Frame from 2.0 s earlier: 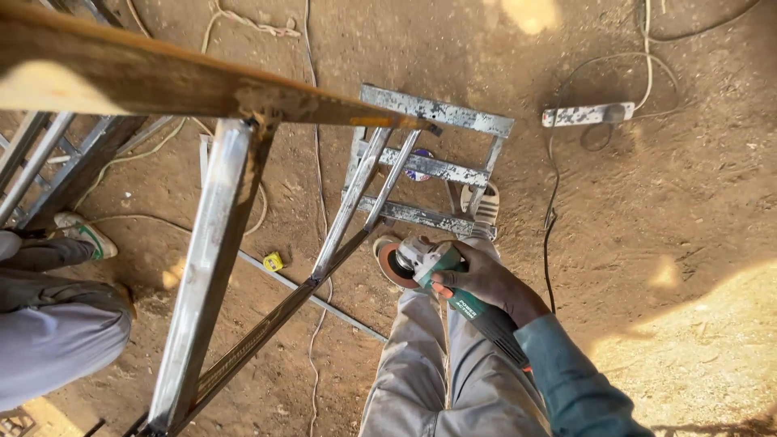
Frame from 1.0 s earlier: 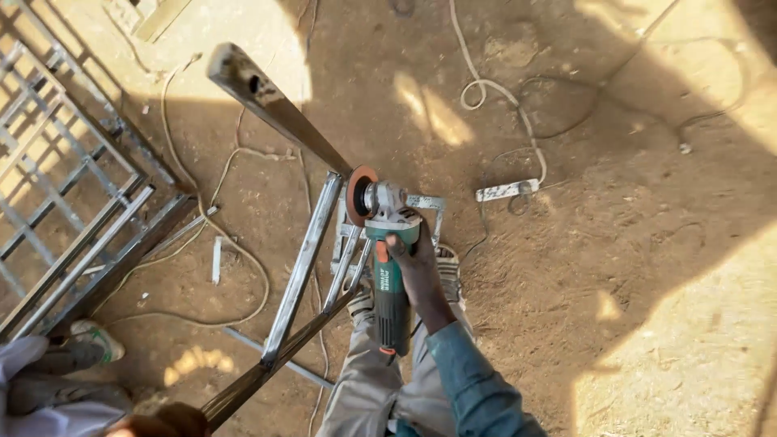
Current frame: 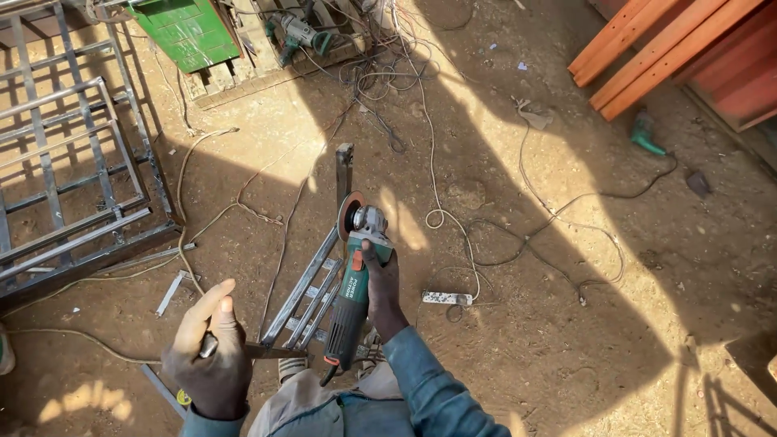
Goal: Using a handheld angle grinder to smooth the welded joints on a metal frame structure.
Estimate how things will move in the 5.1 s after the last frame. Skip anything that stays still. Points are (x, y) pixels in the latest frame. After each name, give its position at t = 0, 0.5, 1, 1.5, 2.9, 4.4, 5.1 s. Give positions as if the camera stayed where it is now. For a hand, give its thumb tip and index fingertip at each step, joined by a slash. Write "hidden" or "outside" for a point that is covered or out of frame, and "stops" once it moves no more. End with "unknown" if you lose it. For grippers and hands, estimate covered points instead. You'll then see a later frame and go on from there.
green angle grinder: (356, 279) (350, 266) (363, 280) (371, 282) (334, 306) (324, 312) (313, 319)
welded metal tube frame: (303, 282) (302, 278) (281, 310) (270, 317) (288, 299) (279, 308) (279, 305)
left hand: (217, 299)/(223, 286) (202, 314)/(209, 297) (109, 404)/(116, 389) (108, 411)/(96, 403) (274, 339)/(268, 338) (288, 338)/(278, 337) (283, 335)/(279, 338)
right hand: (367, 246)/(368, 237) (356, 231)/(358, 222) (370, 243)/(365, 239) (379, 246)/(380, 241) (325, 286)/(348, 257) (323, 286)/(338, 262) (304, 287)/(320, 266)

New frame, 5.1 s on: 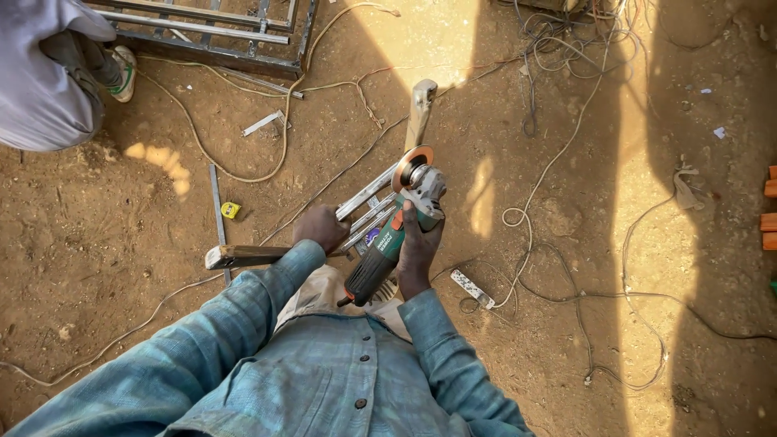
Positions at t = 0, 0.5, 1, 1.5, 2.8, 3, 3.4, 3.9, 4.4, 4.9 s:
green angle grinder: (393, 231) (402, 213) (398, 224) (396, 231) (414, 236) (429, 249) (442, 265) (431, 263) (401, 253) (359, 208)
welded metal tube frame: (362, 198) (355, 198) (353, 196) (358, 193) (353, 193) (364, 182) (361, 195) (325, 195) (321, 181) (306, 162)
left hand: (350, 224)/(343, 224) (347, 222)/(339, 219) (346, 221)/(337, 220) (347, 223)/(338, 224) (347, 218)/(335, 216) (387, 184)/(367, 177) (394, 183)/(375, 195) (358, 171)/(343, 188) (348, 159)/(329, 180) (311, 149)/(316, 140)
right hand: (408, 200)/(427, 191) (407, 181)/(435, 166) (406, 188)/(421, 178) (407, 192)/(417, 194) (432, 198)/(431, 207) (446, 211)/(444, 222) (471, 233)/(466, 243) (457, 223)/(453, 237) (411, 221)/(408, 232) (360, 175)/(362, 187)

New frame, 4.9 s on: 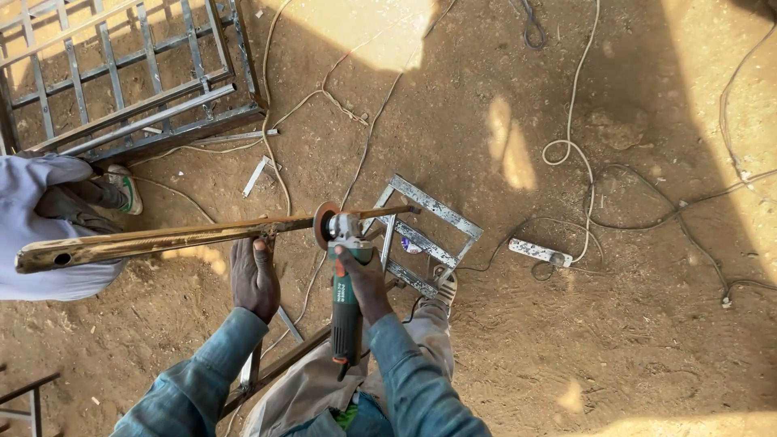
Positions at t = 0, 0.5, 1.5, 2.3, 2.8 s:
green angle grinder: (346, 279) (319, 267) (352, 258) (351, 261) (374, 255)
welded metal tube frame: (261, 261) (238, 257) (236, 253) (231, 262) (225, 260)
left hand: (256, 248)/(263, 226) (226, 229)/(232, 202) (242, 240)/(236, 241) (235, 260)/(227, 259) (237, 258)/(228, 265)
right hand: (327, 248)/(344, 246) (291, 249)/(325, 238) (346, 221)/(353, 231) (358, 239)/(357, 241) (378, 230)/(380, 229)

